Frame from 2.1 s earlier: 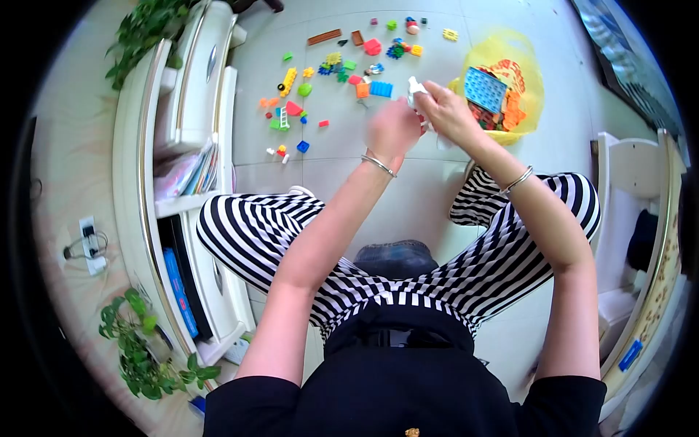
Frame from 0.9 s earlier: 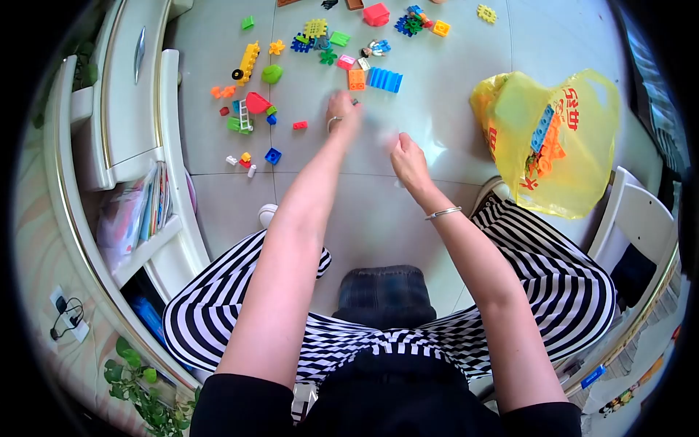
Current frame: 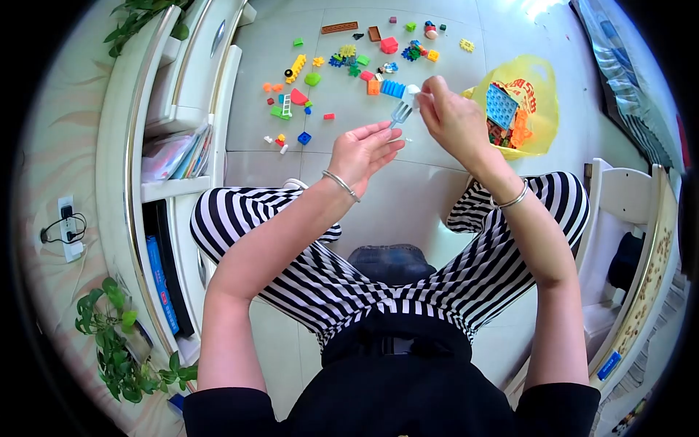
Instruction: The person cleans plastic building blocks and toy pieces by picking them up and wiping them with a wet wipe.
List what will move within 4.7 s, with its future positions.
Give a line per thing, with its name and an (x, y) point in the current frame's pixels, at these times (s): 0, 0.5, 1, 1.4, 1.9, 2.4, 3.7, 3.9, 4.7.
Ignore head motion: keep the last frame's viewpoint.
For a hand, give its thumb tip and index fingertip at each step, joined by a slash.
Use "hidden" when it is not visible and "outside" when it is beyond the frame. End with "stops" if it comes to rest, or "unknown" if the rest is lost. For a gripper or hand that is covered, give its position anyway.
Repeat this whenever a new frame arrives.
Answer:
white wet wipe: (412, 94) (406, 90) (382, 117) (405, 88) (404, 85) (400, 95) (407, 88) (393, 93) (402, 86)
gray toy fork: (399, 116) (393, 108) (386, 107) (378, 107) (388, 115) (389, 117) (361, 95) (378, 96) (392, 105)
left hand: (389, 130)/(391, 124) (381, 123)/(384, 120) (376, 120)/(383, 114) (366, 115)/(373, 106) (388, 120)/(403, 133) (382, 119)/(399, 133) (365, 101)/(379, 101) (386, 102)/(399, 102) (385, 107)/(385, 126)
right hand: (421, 99)/(432, 96) (410, 100)/(419, 91) (390, 120)/(398, 110) (408, 87)/(416, 87) (405, 92)/(413, 86) (401, 106)/(410, 98) (413, 88)/(409, 105) (405, 89)/(408, 98) (408, 89)/(408, 99)

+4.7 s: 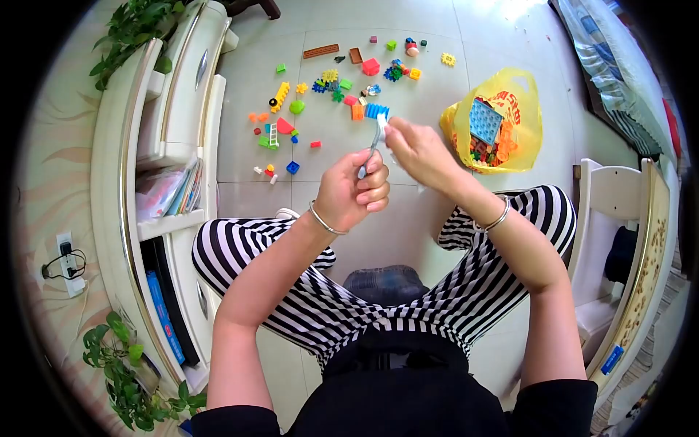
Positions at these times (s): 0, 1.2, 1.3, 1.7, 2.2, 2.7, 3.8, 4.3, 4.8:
white wet wipe: (382, 125) (481, 129) (504, 129) (493, 133) (373, 161) (333, 163) (390, 128) (385, 139) (372, 155)
gray toy fork: (372, 147) (451, 128) (477, 135) hidden hidden hidden hidden hidden hidden
blue sloped building block: (293, 167) (293, 167) (293, 167) (293, 167) (293, 167) (293, 167) (353, 140) (371, 165) (372, 170)
left hand: (366, 149)/(366, 170) (442, 125)/(451, 136) (473, 112)/(480, 126) (488, 149)/(483, 148) (373, 171)/(375, 167) (290, 180)/(284, 173) (356, 148)/(358, 136) (376, 181)/(378, 151) (377, 185)/(381, 156)
right hand: (387, 129)/(389, 136) (480, 135)/(480, 142) (507, 129)/(496, 138) (496, 138)/(486, 145) (381, 162)/(382, 167) (336, 163)/(342, 169) (399, 133)/(403, 130) (398, 146)/(400, 135) (386, 165)/(390, 154)

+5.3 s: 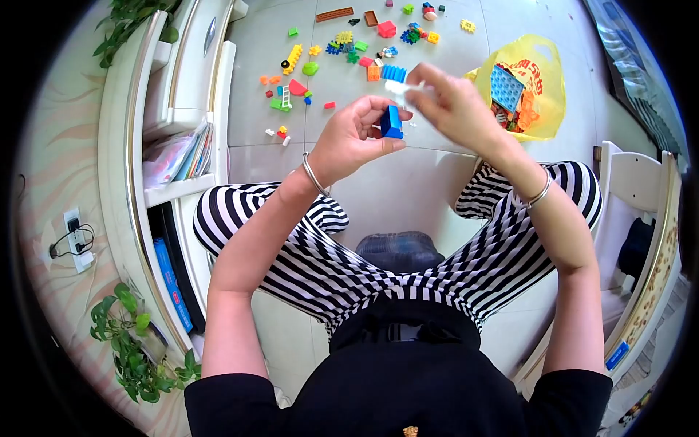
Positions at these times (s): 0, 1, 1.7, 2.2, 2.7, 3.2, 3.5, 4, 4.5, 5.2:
white wet wipe: (398, 90) (389, 110) (405, 110) (403, 79) (392, 100) (381, 116) (406, 78) (401, 84) (398, 97) (391, 95)
blue sloped building block: (392, 122) (383, 114) (376, 101) (380, 102) (374, 92) (361, 83) (376, 91) (377, 93) (374, 83) (382, 81)
left hand: (401, 144)/(401, 107) (379, 119)/(398, 98) (358, 96)/(373, 85) (360, 97)/(378, 92) (355, 88)/(373, 87) (349, 87)/(361, 85) (369, 100)/(370, 95) (364, 95)/(372, 83) (354, 87)/(369, 73) (376, 94)/(385, 79)
right hand: (410, 96)/(416, 87) (408, 112)/(407, 101) (417, 112)/(418, 102) (415, 90)/(420, 78) (400, 111)/(399, 96) (397, 134)/(392, 116) (414, 84)/(417, 74) (412, 88)/(412, 78) (408, 110)/(408, 100) (398, 105)/(405, 93)

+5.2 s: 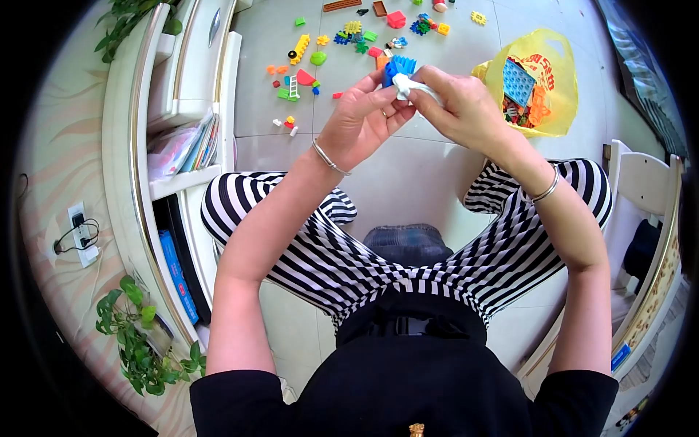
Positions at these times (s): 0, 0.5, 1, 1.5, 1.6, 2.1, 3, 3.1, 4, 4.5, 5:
white wet wipe: (404, 86) (413, 85) (541, 73) (560, 71) (547, 67) (395, 70) (356, 107) (352, 104) (424, 41) (407, 80) (399, 106)
blue sloped building block: (395, 72) (391, 79) (502, 91) hidden hidden hidden hidden hidden hidden hidden hidden
small red building block: (337, 95) (337, 95) (337, 95) (337, 95) (337, 95) (337, 95) (337, 95) (341, 95) (397, 71) (393, 72) (387, 67)
left hand: (389, 85)/(398, 70) (377, 75)/(401, 79) (509, 105)/(499, 86) (551, 87)/(556, 79) (540, 80)/(541, 73) (397, 80)/(400, 75) (337, 103)/(336, 96) (341, 101)/(339, 95) (391, 66)/(399, 62) (385, 68)/(392, 63) (381, 62)/(387, 57)
right hand: (411, 97)/(418, 85) (426, 90)/(433, 85) (547, 81)/(535, 87) (568, 77)/(566, 83) (551, 73)/(553, 84) (401, 68)/(407, 80) (357, 108)/(363, 117) (354, 106)/(360, 116) (433, 41)/(433, 44) (416, 86)/(421, 78) (411, 116)/(417, 104)

